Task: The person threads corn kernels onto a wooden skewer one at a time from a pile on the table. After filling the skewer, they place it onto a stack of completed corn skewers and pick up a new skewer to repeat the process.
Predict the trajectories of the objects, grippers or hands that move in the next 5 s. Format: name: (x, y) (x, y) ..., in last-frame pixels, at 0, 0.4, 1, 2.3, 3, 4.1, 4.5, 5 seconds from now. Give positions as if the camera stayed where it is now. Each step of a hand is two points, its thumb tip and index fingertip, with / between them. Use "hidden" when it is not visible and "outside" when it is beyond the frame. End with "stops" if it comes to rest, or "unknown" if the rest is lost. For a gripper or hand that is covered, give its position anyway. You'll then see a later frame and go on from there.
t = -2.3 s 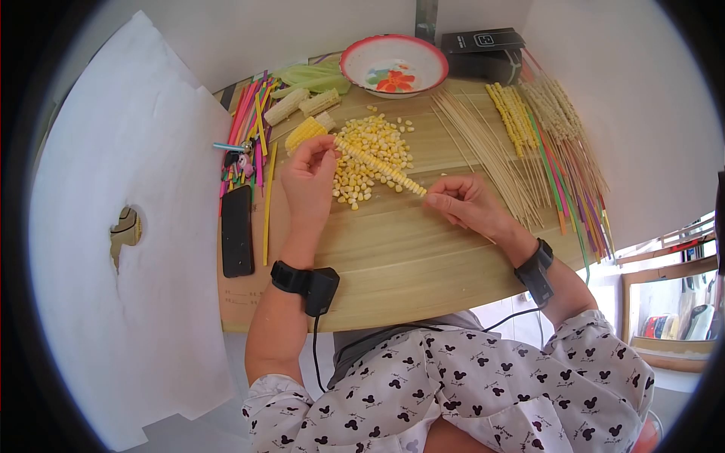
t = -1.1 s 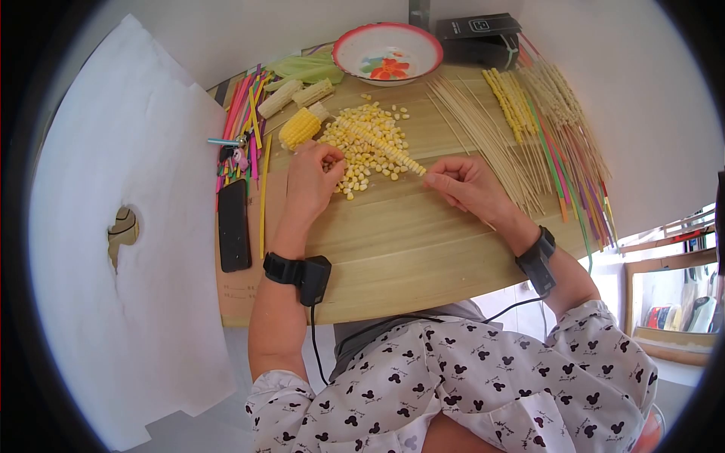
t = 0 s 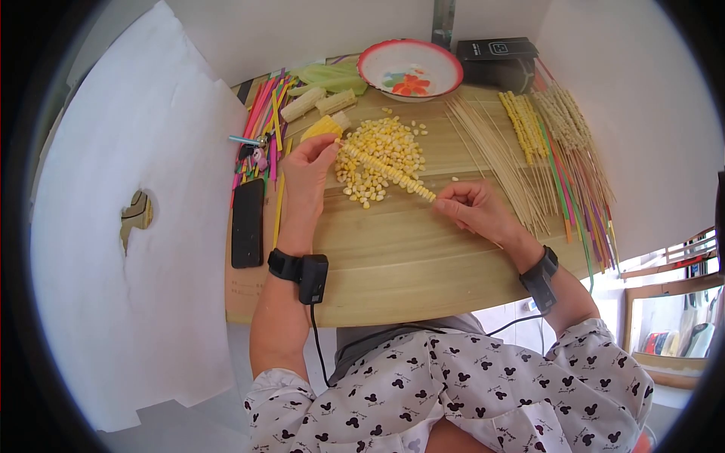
wooden skewer threaded with corn kernels: (398, 177) (398, 178) (399, 178) (424, 168) (425, 165) (411, 167) (411, 170) (399, 175)
left hand: (334, 147)/(333, 136) (335, 147)/(334, 137) (335, 147)/(335, 139) (353, 159)/(353, 141) (370, 172)/(368, 166) (347, 152)/(345, 149) (345, 151)/(346, 141) (330, 151)/(328, 144)
right hand: (439, 204)/(439, 212) (439, 205)/(439, 212) (438, 206)/(439, 213) (452, 197)/(450, 202) (451, 195)/(450, 197) (451, 199)/(448, 204) (449, 202)/(447, 207) (443, 205)/(442, 211)

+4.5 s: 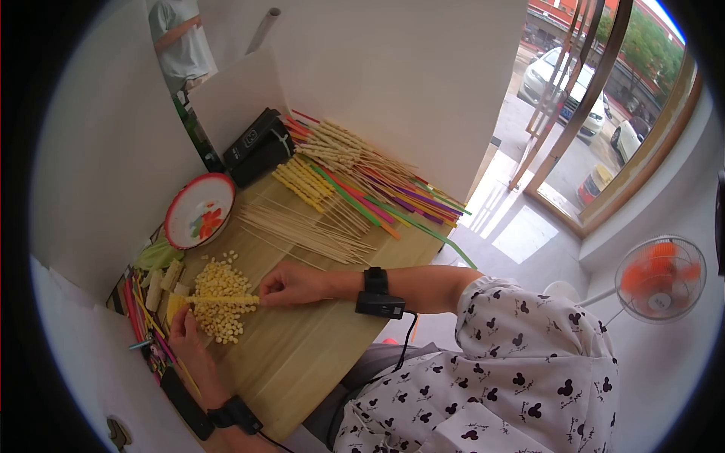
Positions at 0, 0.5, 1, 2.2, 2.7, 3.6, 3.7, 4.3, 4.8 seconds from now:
wooden skewer threaded with corn kernels: (232, 300) (231, 307) (224, 314) stops
left hand: (190, 317)/(186, 309) (186, 320)/(182, 315) (172, 318)/(170, 314) (180, 317)/(175, 305) (179, 316)/(176, 304) (173, 317)/(174, 305) (172, 317)/(173, 305) (176, 315)/(176, 306) (176, 318)/(177, 312)

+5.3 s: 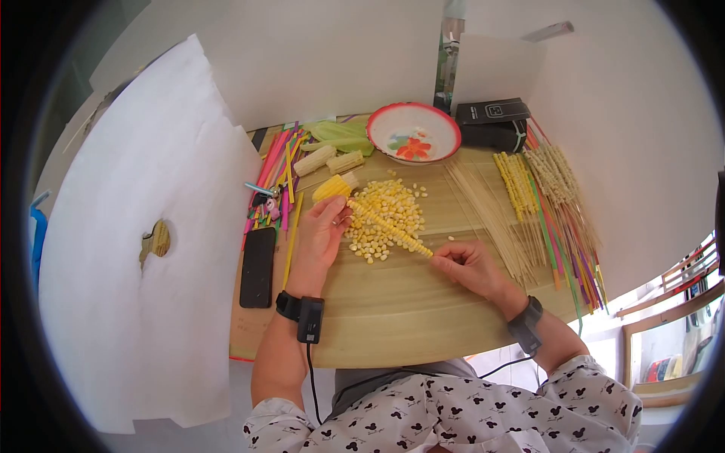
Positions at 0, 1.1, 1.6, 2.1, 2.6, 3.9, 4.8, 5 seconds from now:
wooden skewer threaded with corn kernels: (399, 233) (397, 230) (398, 231) (401, 234) (399, 234) (553, 206) (538, 202) (538, 202)
left hand: (339, 201)/(342, 198) (336, 200)/(340, 194) (341, 201)/(342, 196) (345, 205)/(345, 202) (355, 211)/(353, 205) (351, 202)/(356, 198) stops
right hand: (436, 262)/(435, 266) (434, 260)/(434, 265) (436, 259)/(436, 263) (437, 263)/(435, 269) (433, 265)/(432, 267) (565, 236)/(561, 238) (547, 229)/(547, 229) (547, 230)/(547, 230)

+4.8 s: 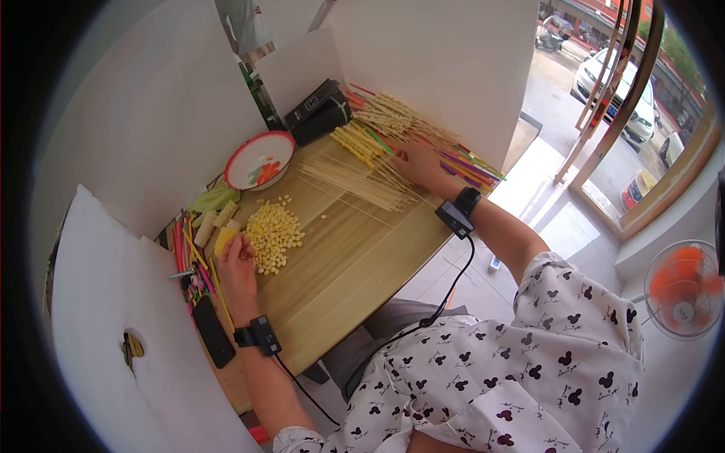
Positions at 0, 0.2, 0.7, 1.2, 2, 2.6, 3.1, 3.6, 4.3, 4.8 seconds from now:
wooden skewer threaded with corn kernels: (376, 144) (377, 144) (339, 125) (307, 145) (279, 170) (274, 170) (250, 176) (257, 227) (253, 254) (263, 248)
single yellow corn kernel: (323, 216) (323, 216) (323, 216) (323, 216) (322, 227) (321, 235) (296, 238) (230, 237) (212, 246) hidden
left hand: (236, 240)/(238, 235) (237, 241)/(239, 235) (262, 237)/(263, 233) (309, 227)/(309, 220) (282, 224)/(280, 221) (314, 240)/(311, 231) (303, 238)/(300, 235) (226, 242)/(223, 235) (210, 253)/(204, 244) (218, 252)/(219, 246)
right hand: (399, 158)/(401, 158) (399, 159)/(402, 159) (374, 157)/(377, 164) (328, 170)/(332, 178) (306, 196)/(309, 199) (298, 191)/(304, 194) (276, 198)/(282, 203) (290, 246)/(296, 249) (293, 264)/(300, 267) unknown

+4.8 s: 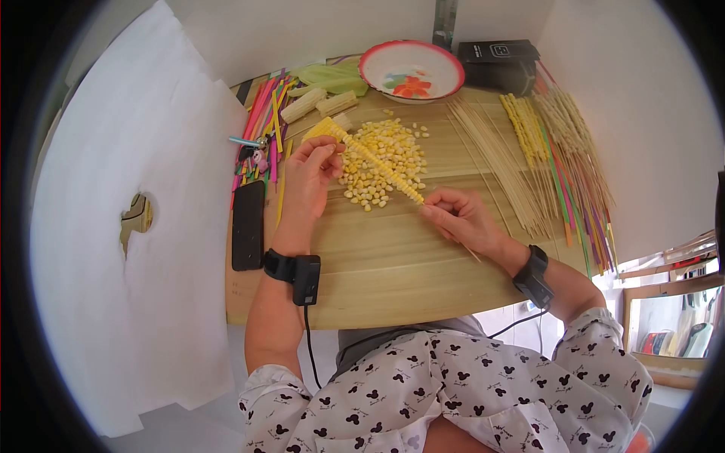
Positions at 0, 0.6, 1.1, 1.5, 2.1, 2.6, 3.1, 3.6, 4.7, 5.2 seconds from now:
wooden skewer threaded with corn kernels: (387, 172) (395, 167) (385, 178) (382, 177) (383, 177) (383, 176) (386, 177) (388, 176) (397, 160) (397, 157)
left hand: (331, 146)/(334, 139) (362, 157)/(369, 150) (328, 142)/(329, 129) (326, 141)/(328, 127) (324, 140)/(325, 126) (326, 140)/(327, 127) (328, 143)/(329, 129) (332, 143)/(333, 127) (413, 176)/(420, 172) (415, 176)/(420, 173)

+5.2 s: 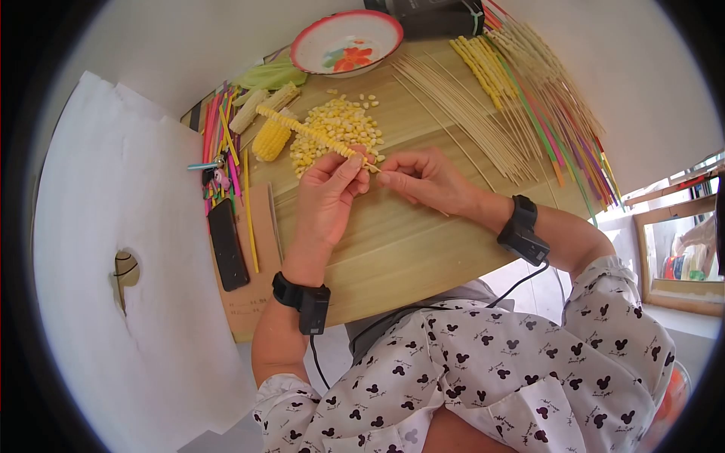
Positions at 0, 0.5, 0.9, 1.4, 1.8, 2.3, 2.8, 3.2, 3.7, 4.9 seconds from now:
left hand: (354, 156)/(362, 151) (364, 162)/(369, 157) (357, 156)/(365, 151) (356, 159)/(363, 151) (338, 152)/(346, 144) (344, 157)/(351, 149) (322, 151)/(328, 147) (329, 151)/(335, 149) (316, 149)/(322, 144) (298, 146)/(308, 138)

